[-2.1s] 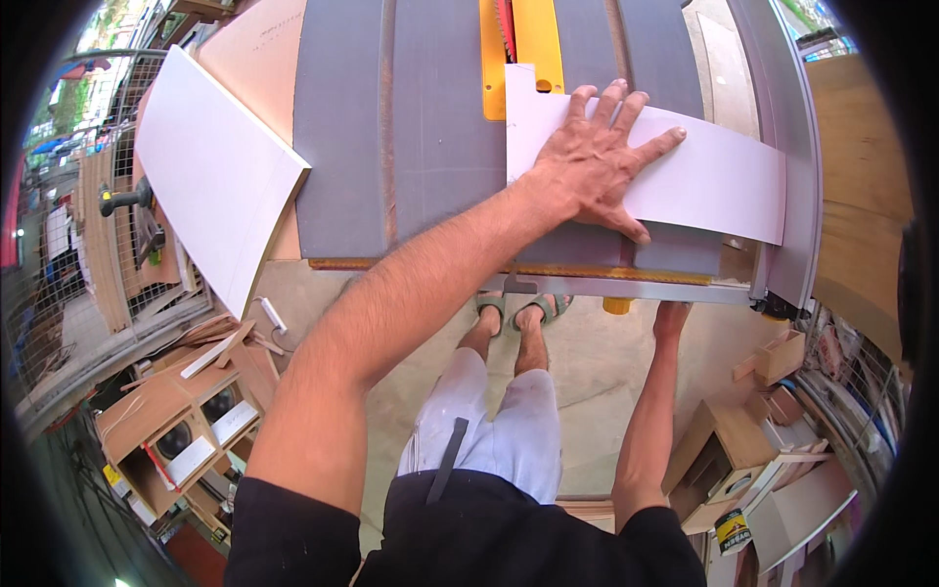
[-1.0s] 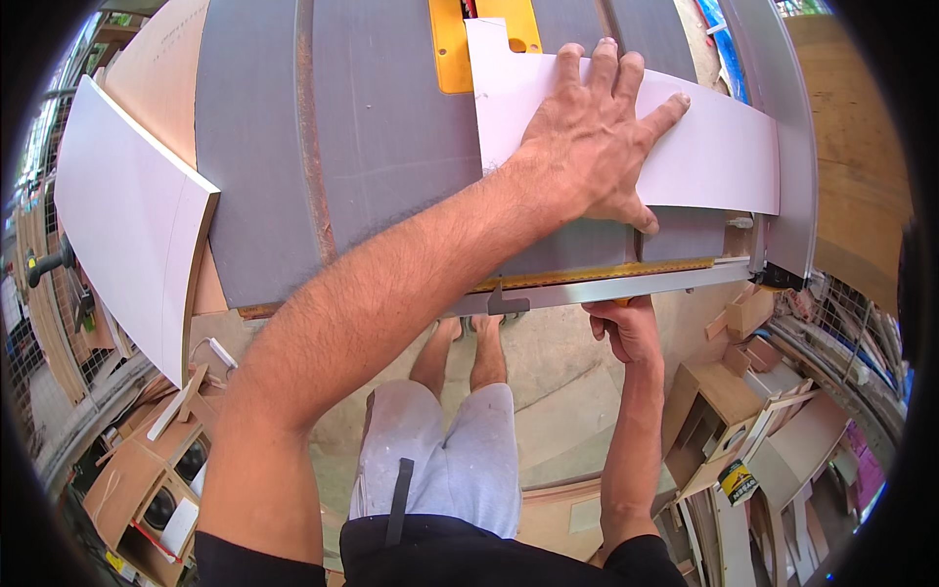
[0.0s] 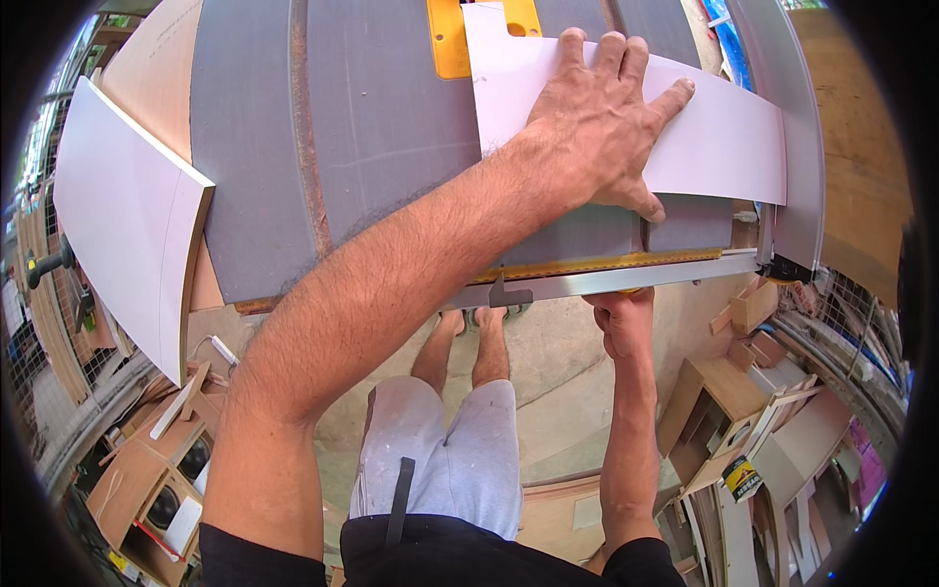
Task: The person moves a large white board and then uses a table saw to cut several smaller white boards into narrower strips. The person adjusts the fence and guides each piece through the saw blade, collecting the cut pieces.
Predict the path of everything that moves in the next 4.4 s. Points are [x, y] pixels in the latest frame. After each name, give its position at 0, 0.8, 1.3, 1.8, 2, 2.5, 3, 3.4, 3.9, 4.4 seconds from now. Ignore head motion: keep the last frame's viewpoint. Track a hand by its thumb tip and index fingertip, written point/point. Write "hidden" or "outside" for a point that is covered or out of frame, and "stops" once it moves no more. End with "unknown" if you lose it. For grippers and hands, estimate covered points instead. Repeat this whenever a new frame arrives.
white board with a notched tab: [643, 123] [642, 124] [642, 124] [642, 123] [642, 122] [640, 122] [659, 132] [651, 135] [651, 133] [644, 169]
metal table saw fence: [789, 100] [790, 99] [789, 98] [788, 98] [789, 98] [764, 68] stops
yellow fence adjustment knob: [628, 292] [629, 292] [629, 292] [629, 292] [629, 292] [628, 292] [608, 300] stops
left hand: [643, 199]/[677, 88] [643, 207]/[680, 89] [644, 208]/[680, 89] [643, 209]/[678, 89] [643, 208]/[679, 89] [640, 204]/[679, 82] [624, 224]/[666, 87] [634, 229]/[666, 96] [624, 223]/[649, 93] [354, 289]/[352, 277]
right hand: [585, 289]/[597, 272] [583, 290]/[598, 274] [585, 290]/[598, 274] [584, 290]/[598, 272] [584, 290]/[598, 273] [581, 288]/[595, 272] [656, 206]/[658, 206] [638, 211]/[643, 212] [645, 337]/[640, 289] [595, 247]/[585, 116]

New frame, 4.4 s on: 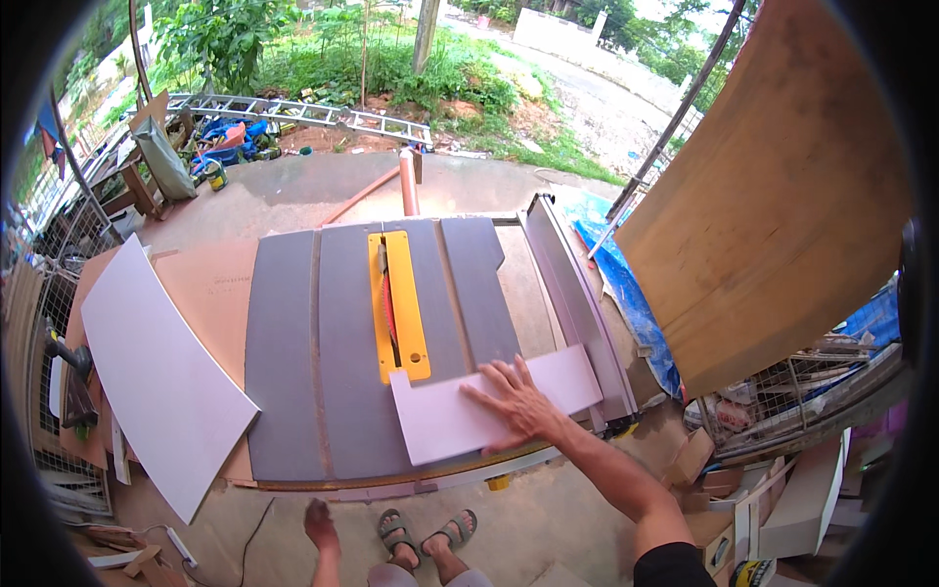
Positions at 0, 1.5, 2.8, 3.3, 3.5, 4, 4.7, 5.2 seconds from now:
white board with a notched tab: [502, 406] [511, 433] [504, 428] [505, 426] [504, 423] [498, 399] [498, 388] [498, 388]
left hand: [330, 504]/[328, 496] [309, 445]/[318, 436] [506, 471]/[490, 408] [502, 471]/[488, 406] [503, 467]/[489, 401] [507, 442]/[489, 374] [499, 433]/[481, 365] [498, 430]/[478, 366]
right hand: [483, 456]/[464, 387] [510, 476]/[498, 413] [529, 462]/[529, 402] [529, 463]/[529, 399] [528, 459]/[528, 395] [528, 436]/[529, 371] [521, 426]/[523, 360] [519, 423]/[521, 360]

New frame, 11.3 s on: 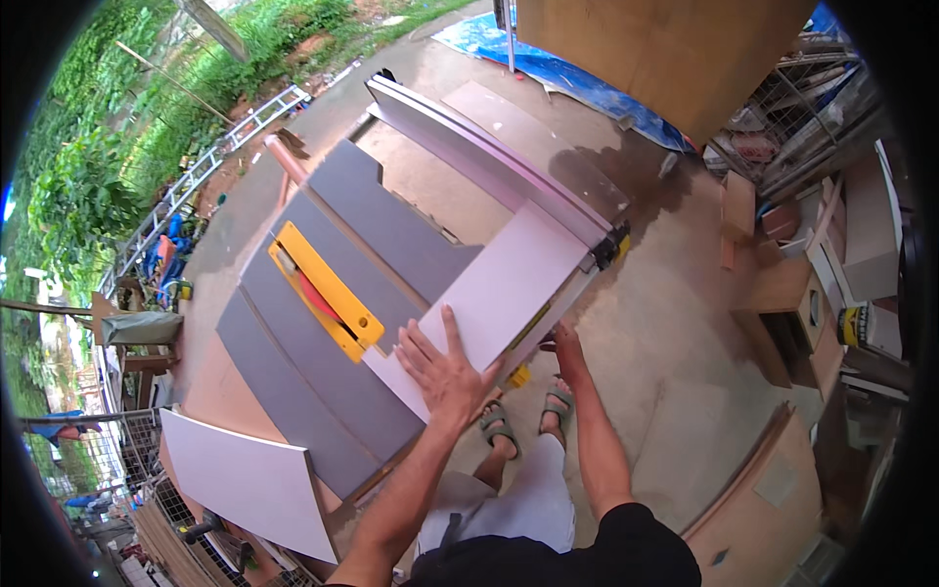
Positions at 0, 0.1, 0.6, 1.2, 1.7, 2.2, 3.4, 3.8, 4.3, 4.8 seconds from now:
white board with a notched tab: [484, 305] [486, 304] [487, 304] [489, 304] [491, 311] [477, 317] [472, 320] [470, 321] [470, 321] [475, 312]
metal table saw fence: [499, 154] [499, 154] [499, 154] [499, 154] [499, 154] [499, 154] [486, 194] [480, 200] [476, 206] [471, 216]
right hand: [548, 327]/[541, 318] [546, 345]/[534, 337] [538, 311]/[534, 303] [486, 394]/[485, 390] [491, 397]/[489, 390] [529, 375]/[532, 355] [521, 380]/[522, 371] stops

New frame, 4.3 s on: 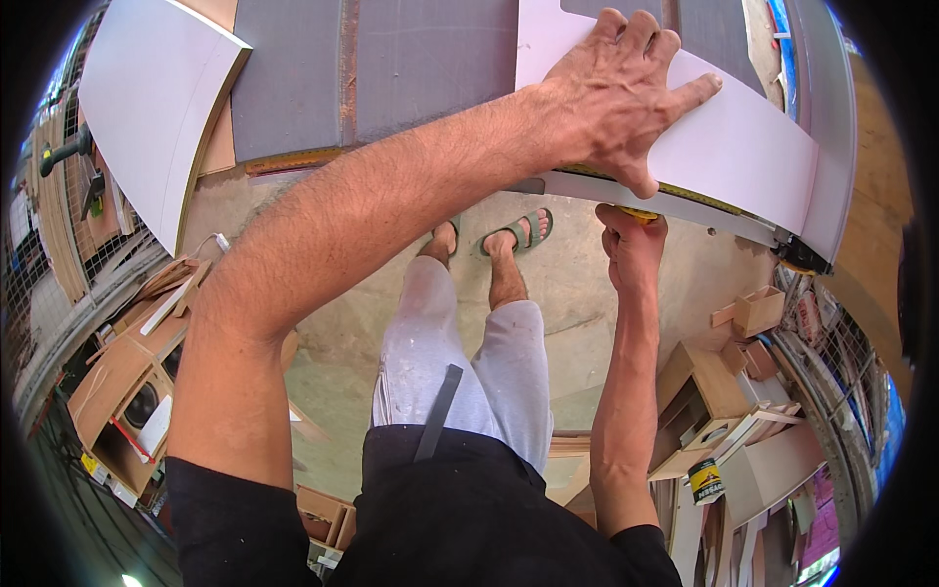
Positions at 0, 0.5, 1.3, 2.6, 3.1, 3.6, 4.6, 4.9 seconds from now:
white board with a notched tab: [684, 117] [685, 116] [686, 130] [677, 125] [674, 105] [683, 71] [677, 46] [672, 41]
metal table saw fence: [829, 103] [828, 102] [834, 78] stops
yellow fence adjustment knob: [640, 214] [639, 215] [612, 242] stops
left hand: [627, 173]/[696, 72] [629, 168]/[702, 83] [602, 180]/[688, 76] [653, 202]/[671, 83] [663, 176]/[688, 65] [683, 152]/[702, 34] [675, 117]/[684, 9] [682, 116]/[693, 5]
right hand: [599, 209]/[613, 208] [596, 209]/[609, 206] [640, 149]/[647, 147] [678, 197]/[712, 109] [682, 179]/[723, 87] unknown

